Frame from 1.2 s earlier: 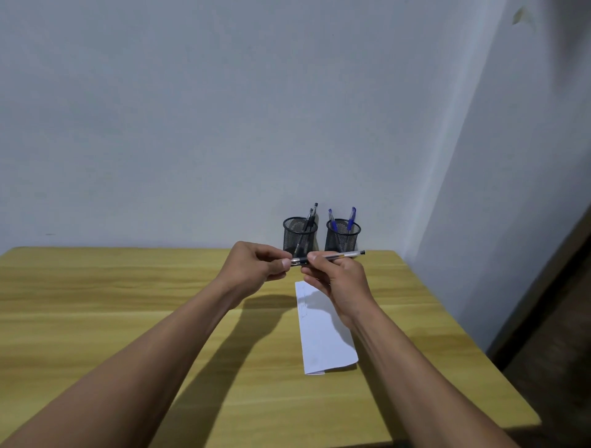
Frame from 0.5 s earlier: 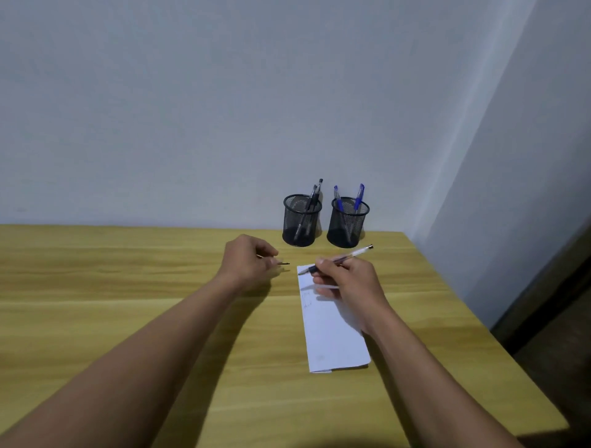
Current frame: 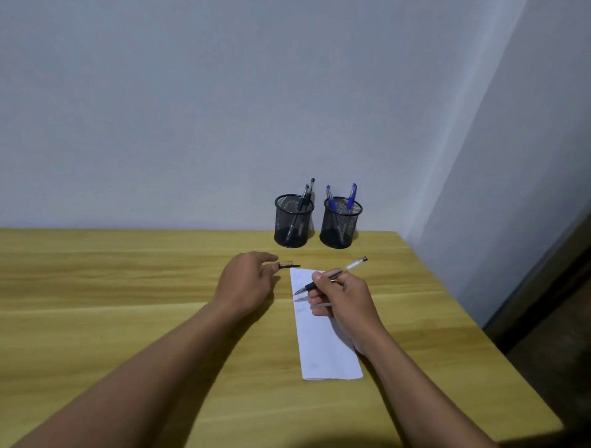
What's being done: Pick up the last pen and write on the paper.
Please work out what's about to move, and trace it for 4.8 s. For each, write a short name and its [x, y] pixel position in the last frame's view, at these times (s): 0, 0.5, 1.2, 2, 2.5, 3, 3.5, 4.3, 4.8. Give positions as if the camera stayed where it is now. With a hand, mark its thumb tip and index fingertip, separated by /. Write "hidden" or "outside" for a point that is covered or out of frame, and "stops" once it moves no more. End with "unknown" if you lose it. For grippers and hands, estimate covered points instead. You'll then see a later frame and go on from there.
black pen with clear barrel: [331, 276] [333, 287] [334, 299] [337, 300] [339, 298] [341, 298] [354, 260] [351, 241] [357, 229]
clear pen cap with black clip: [288, 265] [288, 268] [288, 268] [288, 268] [288, 268] [288, 268] [288, 268] [294, 246] [307, 233]
left hand: [276, 262]/[275, 257] [301, 338]/[293, 298] [301, 339]/[292, 299] [301, 339]/[292, 299] [301, 339]/[291, 299] [303, 339]/[293, 299] [275, 274]/[273, 262] [282, 248]/[287, 245] [295, 231]/[304, 233]
right hand: [315, 275]/[311, 282] [313, 291]/[312, 302] [308, 304]/[318, 315] [315, 307]/[324, 318] [317, 302]/[324, 314] [320, 308]/[328, 318] [334, 260]/[331, 269] [329, 239]/[327, 240] [334, 226]/[334, 227]

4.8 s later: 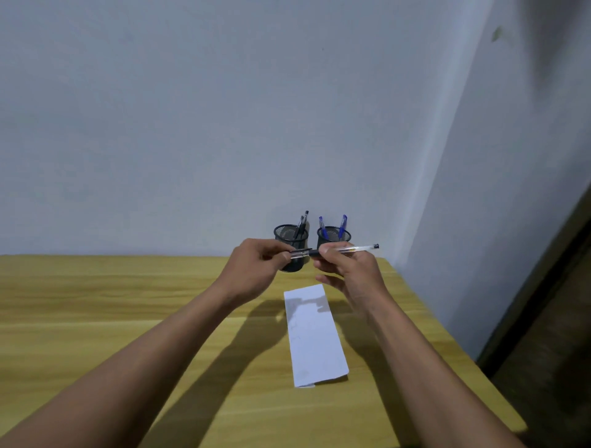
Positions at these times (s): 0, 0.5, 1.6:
black pen with clear barrel: [339, 250] [343, 245] [319, 231]
clear pen cap with black clip: [298, 254] [301, 249] [313, 199]
left hand: [288, 253]/[296, 254] [293, 249]/[299, 246] [283, 224]/[278, 222]
right hand: [320, 248]/[320, 249] [322, 242]/[321, 245] [314, 228]/[315, 229]

